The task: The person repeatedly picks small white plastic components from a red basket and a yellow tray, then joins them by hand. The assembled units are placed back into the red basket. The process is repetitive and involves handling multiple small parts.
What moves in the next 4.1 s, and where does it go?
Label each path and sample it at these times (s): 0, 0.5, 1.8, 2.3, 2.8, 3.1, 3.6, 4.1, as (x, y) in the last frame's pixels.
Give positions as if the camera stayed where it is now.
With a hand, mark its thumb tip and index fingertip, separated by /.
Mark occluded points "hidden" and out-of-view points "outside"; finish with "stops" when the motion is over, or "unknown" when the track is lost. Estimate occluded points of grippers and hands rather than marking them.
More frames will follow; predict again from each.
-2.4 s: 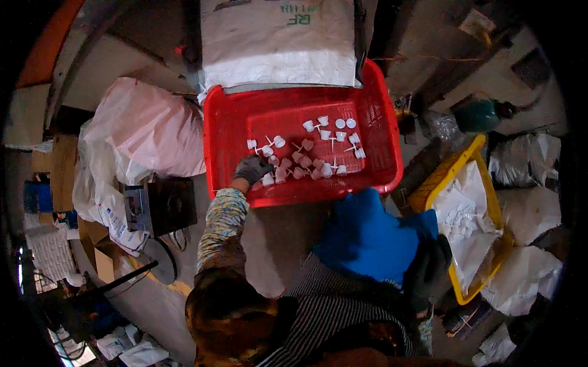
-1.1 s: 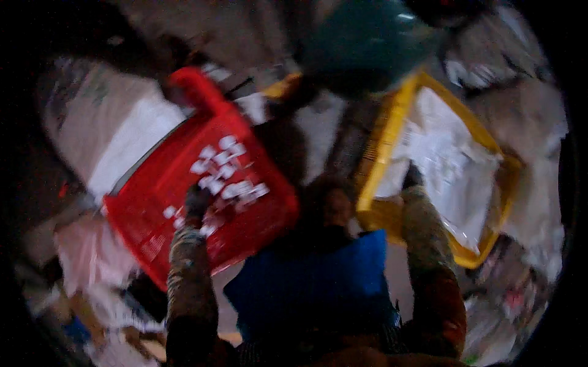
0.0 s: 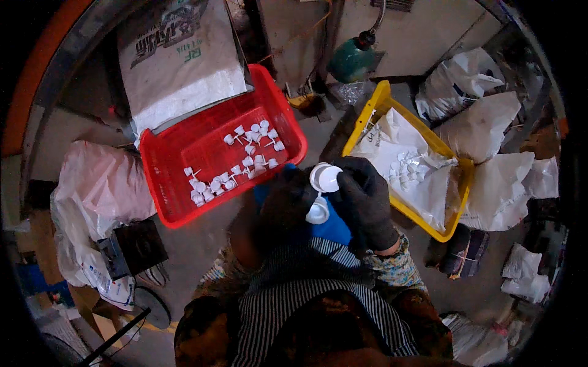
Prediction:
white plastic cap pair on a sprue: (319, 193) (332, 219) (330, 234) (338, 183) (342, 148) (338, 132) (347, 133) (346, 197)
white round plastic lid: (331, 179) (336, 201) (333, 219) (343, 185) (350, 161) (350, 140) (363, 138) (346, 216)
left hand: (309, 193)/(314, 174) (325, 212)/(328, 187) (331, 227)/(337, 211) (352, 211)/(355, 196) (338, 148)/(334, 123) (337, 137)/(327, 113) (343, 141)/(333, 112) (340, 206)/(343, 188)
right hand: (340, 175)/(338, 166) (348, 197)/(344, 185) (333, 220)/(328, 200) (359, 197)/(358, 179) (390, 171)/(394, 168) (388, 175)/(389, 174) (394, 158)/(388, 153) (371, 199)/(370, 170)

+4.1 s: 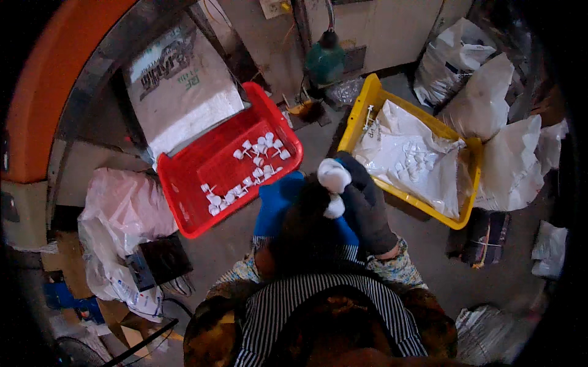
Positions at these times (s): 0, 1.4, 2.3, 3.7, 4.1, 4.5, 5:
white plastic cap pair on a sprue: (332, 191) (319, 199) (327, 217) stops
white round plastic lid: (334, 208) (324, 216) (331, 230) (319, 229) (323, 233) stops
white round plastic lid: (336, 177) (346, 186) (325, 205) (323, 205) (327, 206) (322, 206) (325, 200)
left hand: (325, 199)/(329, 183) (320, 208)/(321, 194) (327, 218)/(321, 188) (311, 217)/(319, 198) (319, 210)/(323, 195) (318, 206)/(322, 195) (323, 206)/(322, 190)
right hand: (348, 188)/(348, 160) (349, 198)/(349, 189) (334, 204)/(340, 197) (335, 204)/(331, 190) (331, 204)/(331, 193) (328, 201)/(329, 198) (338, 190)/(332, 187)

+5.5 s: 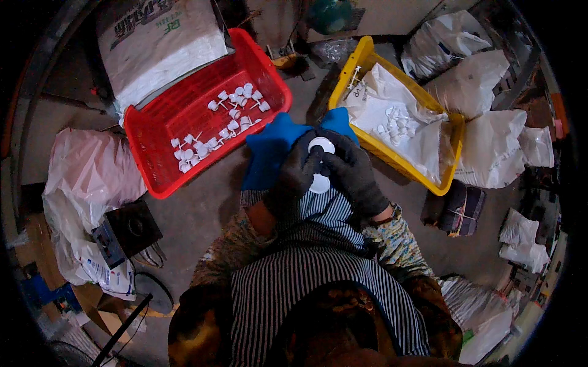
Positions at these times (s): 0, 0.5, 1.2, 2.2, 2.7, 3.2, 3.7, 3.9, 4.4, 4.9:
white plastic cap pair on a sprue: (321, 165) (322, 163) (321, 171) (320, 146) (317, 154) (331, 143) (336, 146) (329, 147) (331, 145) (336, 140)
white round plastic lid: (319, 183) (322, 181) (324, 189) (312, 130) (315, 161) (333, 127) (338, 128) (327, 129) (328, 129) (342, 121)
white round plastic lid: (322, 148) (321, 145) (312, 148) (323, 168) (326, 164) (329, 160) (332, 165) (328, 167) (331, 162) (327, 160)
left hand: (319, 152)/(314, 136) (318, 149)/(316, 134) (321, 154)/(321, 137) (315, 172)/(316, 158) (319, 178)/(314, 166) (331, 168)/(325, 146) (327, 174)/(330, 148) (323, 175)/(327, 149) (328, 172)/(327, 145) (330, 161)/(332, 142)
right hand: (324, 155)/(323, 135) (336, 139)/(324, 128) (327, 146)/(324, 138) (330, 172)/(329, 152) (324, 171)/(330, 154) (340, 154)/(333, 148) (344, 155)/(341, 145) (338, 158)/(340, 151) (340, 154)/(341, 148) (340, 178)/(349, 145)

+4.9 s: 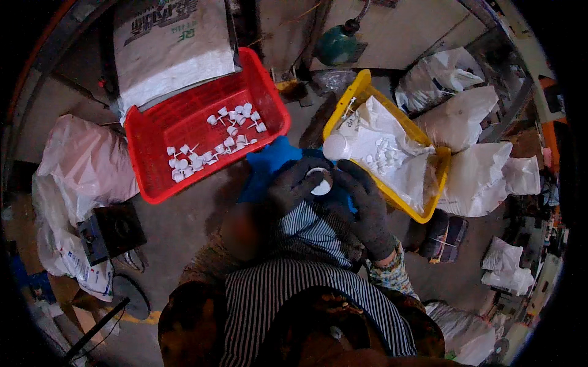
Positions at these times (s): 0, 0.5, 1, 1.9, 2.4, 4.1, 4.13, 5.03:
white plastic cap pair on a sprue: (328, 164) (333, 174) (323, 201) (313, 179) (313, 187) (308, 163) (308, 161) hidden
white round plastic lid: (335, 148) (341, 158) hidden hidden hidden hidden hidden hidden
white round plastic lid: (319, 182) (328, 187) (325, 201) (313, 179) (313, 187) hidden hidden hidden
left hand: (320, 183)/(324, 167) (323, 199)/(325, 179) (315, 203)/(309, 175) (316, 182)/(306, 155) (300, 172)/(316, 176) (316, 170)/(311, 155) (316, 168)/(310, 154) (184, 154)/(179, 150)
right hand: (330, 199)/(340, 169) (320, 201)/(330, 166) (312, 214)/(328, 182) (313, 201)/(313, 186) (312, 211)/(308, 195) (328, 157)/(318, 143) (328, 156)/(319, 143) (375, 154)/(379, 145)

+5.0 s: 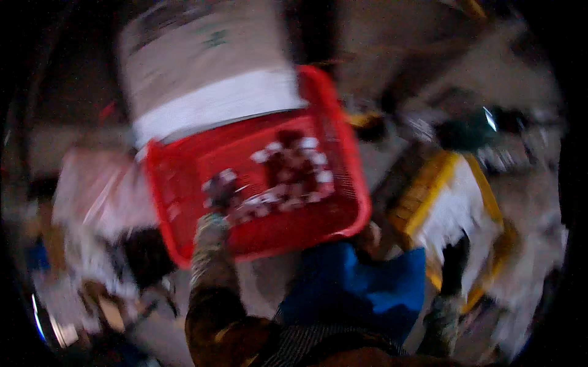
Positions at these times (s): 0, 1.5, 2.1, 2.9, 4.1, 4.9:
white plastic cap pair on a sprue: hidden (439, 243) (430, 320) (420, 331) (415, 316) (416, 312)
white round plastic lid: hidden (455, 217) (446, 347) (434, 327) (426, 305) (430, 300)
left hand: (226, 185)/(220, 178) (438, 244)/(442, 215) (426, 318)/(456, 296) (420, 335)/(444, 314) (422, 305)/(426, 294) (424, 305)/(433, 290)
right hand: (451, 241)/(458, 226) (456, 224)/(458, 216) (452, 348)/(463, 335) (437, 331)/(446, 323) (433, 309)/(433, 297) (429, 308)/(435, 291)

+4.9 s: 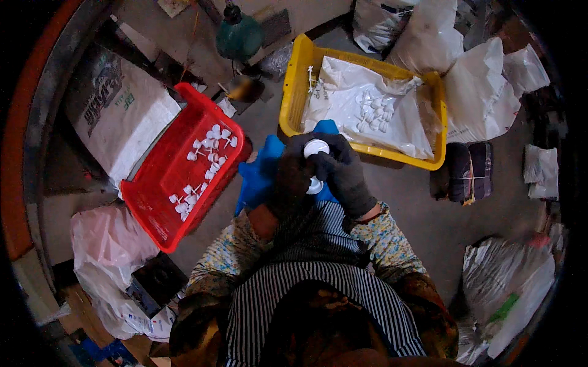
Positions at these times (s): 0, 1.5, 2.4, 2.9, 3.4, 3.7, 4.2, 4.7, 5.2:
white plastic cap pair on a sprue: (315, 168) (301, 149) (310, 134) (311, 146) (313, 147) (313, 145) (314, 147) (313, 152) (311, 147)
white round plastic lid: (316, 150) (314, 151) (306, 151) (306, 161) stops
white round plastic lid: hidden hidden (323, 126) (317, 130) (320, 131) (318, 130) (319, 133) (319, 138) (317, 131)
left hand: (316, 157)/(314, 141) (299, 154)/(299, 137) (314, 125)/(315, 106) (319, 151)/(321, 111) (325, 149)/(323, 109) (325, 143)/(323, 111) (320, 143)/(324, 119) (316, 144)/(322, 126) (319, 142)/(323, 119)
right hand: (316, 153)/(314, 140) (353, 116)/(358, 106) (332, 123)/(331, 114) (324, 128)/(326, 119) (326, 126)/(329, 115) (327, 126)/(327, 115) (327, 133)/(327, 124) (329, 131)/(326, 127) (332, 127)/(327, 120)

